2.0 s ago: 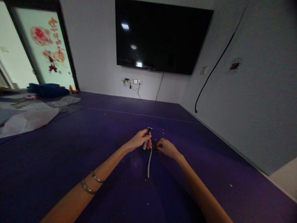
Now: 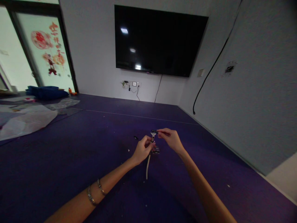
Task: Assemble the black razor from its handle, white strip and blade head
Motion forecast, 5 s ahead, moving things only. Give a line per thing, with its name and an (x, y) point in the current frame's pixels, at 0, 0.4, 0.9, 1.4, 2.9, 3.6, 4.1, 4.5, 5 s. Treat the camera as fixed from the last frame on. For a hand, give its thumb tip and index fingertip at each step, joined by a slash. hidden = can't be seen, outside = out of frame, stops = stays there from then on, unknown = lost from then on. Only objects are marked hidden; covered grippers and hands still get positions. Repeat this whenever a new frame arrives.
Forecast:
black and grey razor handle: (153, 140) (153, 141) (153, 141) (154, 141) (148, 138) (143, 157) stops
razor blade head: (155, 132) (154, 132) (153, 132) (154, 133) (149, 126) (146, 147) stops
left hand: (156, 143)/(153, 143) (156, 144)/(153, 143) (156, 144)/(153, 143) (156, 144)/(153, 144) (146, 130)/(147, 132) (134, 127)/(136, 129) (133, 132)/(134, 129) (138, 140)/(137, 136) (138, 139)/(138, 136)
right hand: (159, 133)/(157, 131) (158, 133)/(155, 132) (158, 134)/(155, 133) (158, 134)/(156, 133) (147, 139)/(150, 148) (143, 156)/(146, 156) (155, 145)/(157, 149) (164, 145)/(165, 150) (163, 145)/(164, 149)

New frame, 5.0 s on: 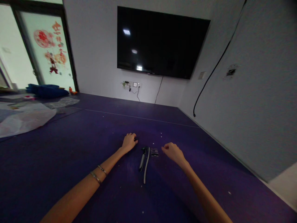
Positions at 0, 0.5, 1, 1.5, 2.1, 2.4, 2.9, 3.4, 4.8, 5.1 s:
razor blade head: (135, 139) (136, 137) (155, 140) (157, 139) (155, 141) (156, 143) (156, 145) (156, 148) hidden hidden
left hand: (137, 141)/(137, 137) (139, 139)/(137, 133) (156, 145)/(157, 136) (155, 143)/(157, 135) (153, 142)/(154, 141) (153, 144)/(154, 143) (153, 148)/(154, 143) (154, 157)/(155, 146) (154, 158)/(156, 152) (153, 158)/(155, 151)
right hand: (163, 148)/(164, 152) (162, 145)/(161, 147) (158, 141)/(157, 139) (158, 141)/(157, 140) (158, 142)/(156, 141) (159, 143)/(158, 142) (159, 145)/(158, 145) (161, 147)/(159, 147) (158, 152)/(156, 152) (159, 153)/(156, 153)

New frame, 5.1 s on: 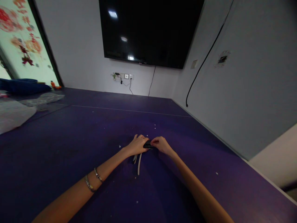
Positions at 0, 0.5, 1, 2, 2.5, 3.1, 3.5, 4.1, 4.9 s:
black and grey razor handle: (135, 159) (135, 159) (135, 152) (148, 141) (183, 149) (195, 153) stops
long white strip: (140, 161) (140, 161) (140, 161) (140, 161) (140, 161) (142, 156) (144, 152) (164, 150) (206, 151)
razor blade head: hidden hidden (137, 141) (148, 130) (178, 135) (188, 143) stops
left hand: (147, 149)/(149, 143) (145, 140)/(145, 136) (138, 154)/(133, 156) (148, 146)/(145, 146) (146, 154)/(142, 153) (142, 155)/(140, 157) (143, 152)/(140, 155) (162, 151)/(159, 151) (148, 146)/(148, 138)
right hand: (152, 144)/(150, 145) (156, 139)/(154, 139) (155, 138)/(153, 138) (146, 140)/(148, 138) (180, 145)/(179, 144) (196, 151)/(195, 154) (195, 148)/(193, 150) (162, 143)/(162, 142) (201, 146)/(199, 147)

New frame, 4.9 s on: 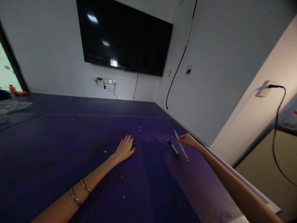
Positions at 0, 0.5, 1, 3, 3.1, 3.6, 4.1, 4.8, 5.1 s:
long white strip: (181, 145) (181, 148) (176, 150) stops
bunch of spare razor blade heads: (135, 146) (135, 146) (135, 145) hidden (184, 147) stops
left hand: (134, 148)/(133, 140) (135, 149)/(135, 143) (136, 148)/(137, 142) (128, 150)/(130, 145) (128, 151)/(129, 146) (128, 150)/(130, 145) (114, 148)/(116, 142) (106, 150)/(108, 144) (106, 150)/(108, 144)

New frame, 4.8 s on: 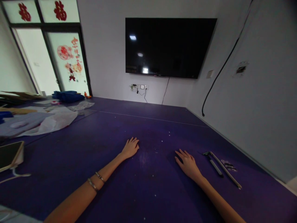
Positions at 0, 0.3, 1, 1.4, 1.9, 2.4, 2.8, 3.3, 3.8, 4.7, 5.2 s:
black and grey razor handle: (214, 165) (214, 165) (214, 165) (214, 165) (214, 165) (213, 163) (212, 163) (212, 163) (196, 151) (167, 147) (153, 148)
razor blade head: (206, 154) (206, 154) (206, 154) (206, 154) (206, 154) (205, 152) (204, 153) (204, 153) (188, 140) (164, 139) (153, 139)
left hand: (138, 145)/(139, 141) (138, 146)/(139, 141) (138, 146)/(139, 142) (138, 146)/(139, 141) (138, 145)/(138, 141) (137, 145)/(138, 141) (138, 145)/(138, 141) (138, 146)/(139, 141) (150, 141)/(151, 143) (167, 144)/(165, 151) (154, 143)/(153, 145)
right hand: (176, 158)/(176, 152) (176, 158)/(175, 152) (177, 159)/(176, 152) (183, 153)/(179, 149) (216, 163)/(214, 164) (215, 166)/(214, 169) (216, 166)/(213, 167) (215, 166)/(212, 167) (198, 153)/(195, 154) (170, 154)/(169, 155) (198, 162)/(197, 167)

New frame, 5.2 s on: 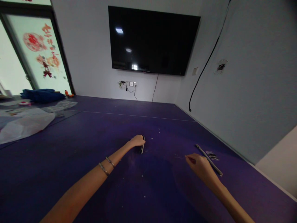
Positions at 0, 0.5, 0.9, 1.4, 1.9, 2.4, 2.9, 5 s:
long white strip: (209, 159) (209, 159) (209, 159) (207, 157) (185, 152) (164, 147) (150, 146) (150, 147)
left hand: (144, 142)/(143, 144) (146, 143)/(144, 142) (148, 143)/(143, 143) (146, 148)/(142, 149) (146, 148)/(142, 150) (144, 144)/(141, 149) (142, 143)/(139, 149) (140, 141)/(137, 147)
right hand: (186, 157)/(185, 161) (193, 161)/(191, 165) (205, 155)/(202, 155) (209, 160)/(213, 164) unknown

